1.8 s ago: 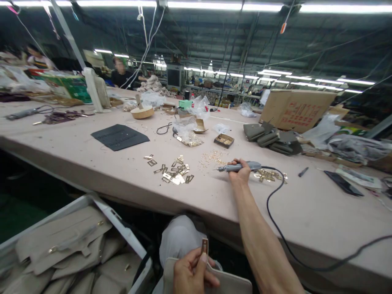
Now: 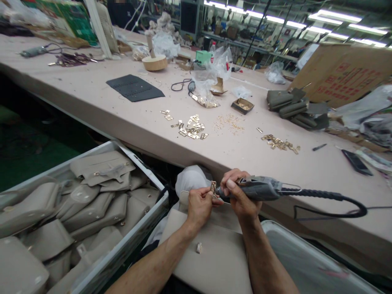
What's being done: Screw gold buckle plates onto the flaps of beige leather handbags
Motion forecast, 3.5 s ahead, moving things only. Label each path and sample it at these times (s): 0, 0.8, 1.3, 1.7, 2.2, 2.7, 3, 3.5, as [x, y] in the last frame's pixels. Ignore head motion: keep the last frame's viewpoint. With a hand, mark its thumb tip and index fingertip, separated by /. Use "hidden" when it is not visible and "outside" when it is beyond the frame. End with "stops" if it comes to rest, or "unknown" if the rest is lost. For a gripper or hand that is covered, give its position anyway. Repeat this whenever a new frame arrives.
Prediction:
grey electric screwdriver: [251, 190] [233, 171] [236, 173] [247, 178] [327, 211] [337, 225] [344, 230] [350, 233]
beige leather handbag: [211, 249] [208, 248] [208, 250] [210, 253] [214, 250] [214, 255] stops
gold buckle plate: [213, 187] [212, 190] [214, 195] [217, 197] [216, 193] stops
left hand: [216, 191]/[220, 192] [213, 194]/[220, 195] [214, 195]/[219, 194] [215, 196]/[221, 196] [222, 198]/[218, 195] [222, 199]/[221, 197] [219, 195]/[220, 195] [220, 195]/[219, 195]
right hand: [230, 182]/[232, 185] [209, 177]/[216, 181] [212, 182]/[219, 184] [223, 185]/[227, 187] [332, 211]/[320, 208] [348, 223]/[336, 219] [353, 227]/[342, 222] [361, 233]/[349, 226]

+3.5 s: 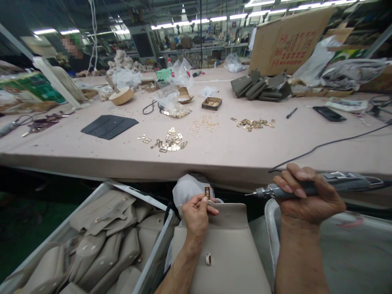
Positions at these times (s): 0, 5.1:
grey electric screwdriver: [311, 186] [266, 147]
beige leather handbag: [219, 256] [230, 245]
left hand: [208, 195]/[209, 195] [195, 215]/[191, 203]
right hand: [318, 183]/[309, 180] [249, 227]/[241, 219]

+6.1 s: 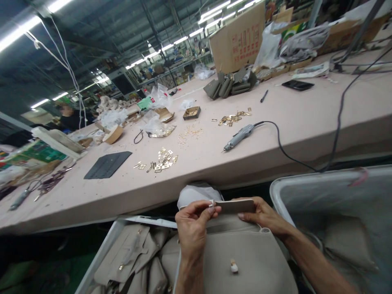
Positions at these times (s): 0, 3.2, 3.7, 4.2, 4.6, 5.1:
beige leather handbag: [236, 253] hidden [230, 223] [216, 235] [213, 240] [213, 241]
gold buckle plate: hidden hidden [218, 167] [213, 195] [207, 199] [208, 201]
right hand: [240, 217]/[229, 204] [209, 143]/[205, 141] [223, 165]/[217, 166] [216, 193]/[209, 192] [209, 196]/[203, 194] [206, 197]/[203, 196]

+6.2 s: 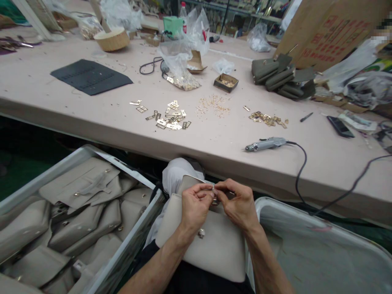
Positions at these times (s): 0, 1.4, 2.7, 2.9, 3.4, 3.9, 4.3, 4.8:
beige leather handbag: [205, 234] [207, 243] [208, 243] [208, 243] [207, 242] [206, 238] [207, 241] [205, 242]
left hand: [217, 192]/[213, 187] [219, 192]/[221, 195] [220, 197]/[223, 197] [219, 198]/[223, 198] [218, 196]/[222, 196] [217, 195]/[220, 196] stops

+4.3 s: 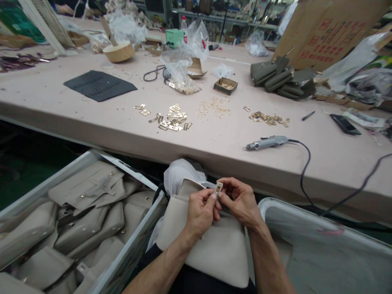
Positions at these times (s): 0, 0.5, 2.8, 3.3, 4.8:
beige leather handbag: [208, 238] [207, 240] [169, 213] [173, 206] [198, 219]
gold buckle plate: [219, 189] [217, 190] hidden [208, 190] [203, 187]
right hand: [219, 193]/[218, 183] [216, 194]/[215, 185] [210, 198]/[208, 203] [210, 184]/[208, 193] [205, 155]/[206, 156]

